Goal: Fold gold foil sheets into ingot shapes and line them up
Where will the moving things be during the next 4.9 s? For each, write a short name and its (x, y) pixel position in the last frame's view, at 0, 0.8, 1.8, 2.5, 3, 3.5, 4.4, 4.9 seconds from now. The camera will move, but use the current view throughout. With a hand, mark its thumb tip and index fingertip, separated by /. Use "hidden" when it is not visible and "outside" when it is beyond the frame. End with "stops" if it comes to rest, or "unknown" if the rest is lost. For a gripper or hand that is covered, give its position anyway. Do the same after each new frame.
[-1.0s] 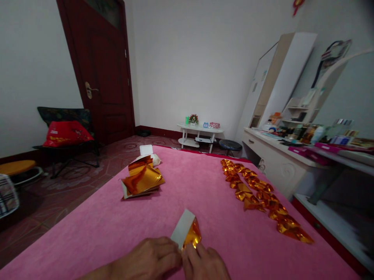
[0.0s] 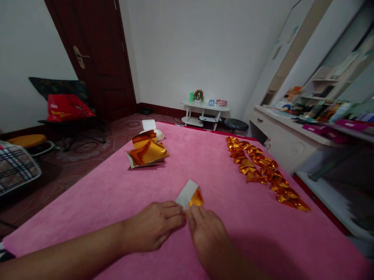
gold foil sheet with white backing: (189, 199) (187, 200) (196, 225) (197, 216) (193, 212) (194, 210) (195, 210) (197, 211)
left hand: (177, 230)/(188, 230) (168, 219)/(180, 219) (178, 235)/(193, 225) (188, 223)/(193, 220) (197, 253)/(198, 236) (197, 238)/(206, 228) (195, 225)/(198, 230) (197, 219)/(193, 227)
right hand: (200, 224)/(190, 224) (187, 213)/(184, 222) (214, 230)/(203, 227) (214, 225)/(203, 229) (211, 220)/(203, 226) (209, 221)/(206, 224) stops

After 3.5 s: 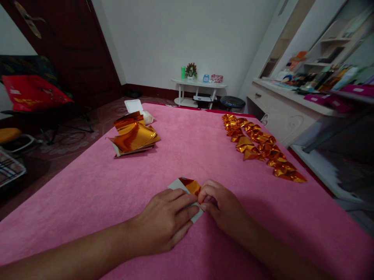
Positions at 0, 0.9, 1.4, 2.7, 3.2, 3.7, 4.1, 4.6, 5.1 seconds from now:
gold foil sheet with white backing: (189, 194) (190, 193) (192, 194) (192, 193) (195, 186) stops
left hand: (193, 222)/(202, 211) (191, 209)/(194, 213) (193, 202)/(188, 211) (194, 210)/(196, 212) (192, 211)/(201, 207) (195, 216)/(201, 212) (192, 217)/(201, 211) (196, 216)/(202, 214) (197, 216)/(202, 214)
right hand: (206, 203)/(202, 206) (207, 201)/(203, 203) (208, 203)/(204, 203) (207, 203)/(195, 195) (202, 202)/(203, 207) (202, 200)/(203, 205) (202, 198)/(203, 204) (204, 198)/(204, 198) (202, 197)/(200, 196)

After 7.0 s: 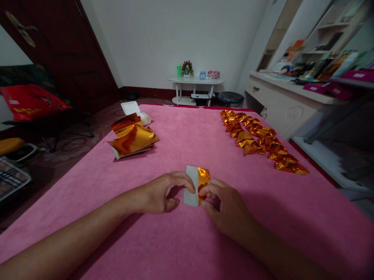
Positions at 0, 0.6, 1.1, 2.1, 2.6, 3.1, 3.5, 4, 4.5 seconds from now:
left hand: (175, 199)/(197, 195) (193, 192)/(195, 195) (194, 194)/(192, 195) (196, 191)/(193, 195) (196, 191)/(192, 195) (193, 192)/(192, 194) (194, 191)/(191, 191) (188, 182)/(191, 184) (180, 180)/(192, 185)
right hand: (209, 202)/(202, 201) (208, 199)/(202, 201) (207, 199)/(203, 200) (205, 198)/(202, 200) (205, 199)/(199, 199) (202, 199)/(193, 204) (203, 199)/(196, 207) (204, 199)/(198, 208) (206, 203)/(199, 204)

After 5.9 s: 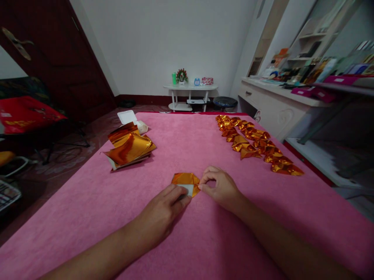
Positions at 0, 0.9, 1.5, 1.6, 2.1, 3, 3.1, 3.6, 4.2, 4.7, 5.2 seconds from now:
left hand: (186, 208)/(197, 200) (182, 200)/(197, 203) (188, 206)/(201, 199) (188, 206)/(201, 199) (187, 208)/(202, 199) (186, 204)/(199, 196) (188, 205)/(200, 196) (189, 206)/(201, 195) (190, 207)/(199, 195) (189, 208)/(202, 194) (190, 202)/(203, 192)
right hand: (201, 184)/(202, 187) (198, 185)/(197, 184) (199, 183)/(198, 184) (199, 183)/(198, 183) (205, 183)/(197, 180) (200, 184)/(196, 184) (197, 185)/(196, 184) (200, 183)/(196, 182) (206, 185)/(199, 182) (201, 186)/(192, 182) (205, 181)/(198, 171)

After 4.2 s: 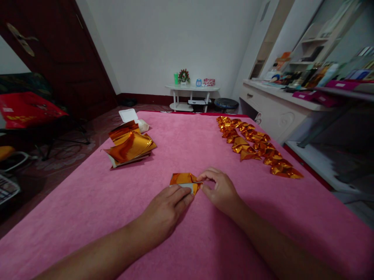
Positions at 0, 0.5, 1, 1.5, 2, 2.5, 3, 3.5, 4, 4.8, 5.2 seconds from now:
gold foil sheet with white backing: (185, 184) (184, 182) (188, 181) (189, 187) (188, 188) (189, 187) stops
left hand: (188, 207)/(198, 195) (188, 207)/(201, 194) (189, 201)/(202, 192) (186, 186)/(198, 182) (184, 189)/(199, 185) (192, 184)/(197, 185) stops
right hand: (205, 186)/(199, 182) (200, 186)/(191, 182) (204, 181)/(198, 171) (202, 183)/(195, 185) (198, 184)/(194, 185) (201, 184)/(198, 187) (200, 183)/(199, 186) (200, 183)/(199, 186) (204, 182)/(202, 182) (207, 189)/(194, 190) (204, 193)/(192, 200)

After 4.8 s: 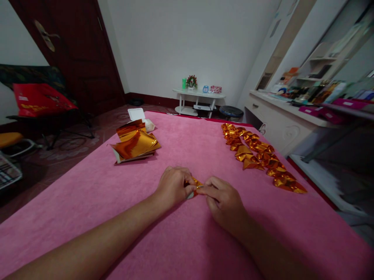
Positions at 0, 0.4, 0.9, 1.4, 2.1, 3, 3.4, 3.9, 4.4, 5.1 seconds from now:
gold foil sheet with white backing: (193, 188) (193, 190) (193, 190) (188, 191) (182, 188) (188, 186) (188, 183) (192, 185) (191, 184) (190, 181)
left hand: (195, 187)/(196, 188) (194, 187)/(196, 188) (195, 187)/(197, 188) (187, 182)/(195, 182) (171, 184)/(178, 180) (179, 196)/(186, 196) (171, 181)/(177, 183) (180, 193)/(192, 189) (173, 187)/(192, 188) (175, 192)/(191, 194)
right hand: (209, 194)/(195, 193) (205, 197)/(193, 203) (203, 195)/(194, 200) (200, 194)/(192, 192) (193, 192)/(193, 197) (199, 193)/(193, 188) (201, 190)/(195, 190) (193, 199)/(187, 195) (197, 199)/(183, 191) (192, 191)/(187, 192)

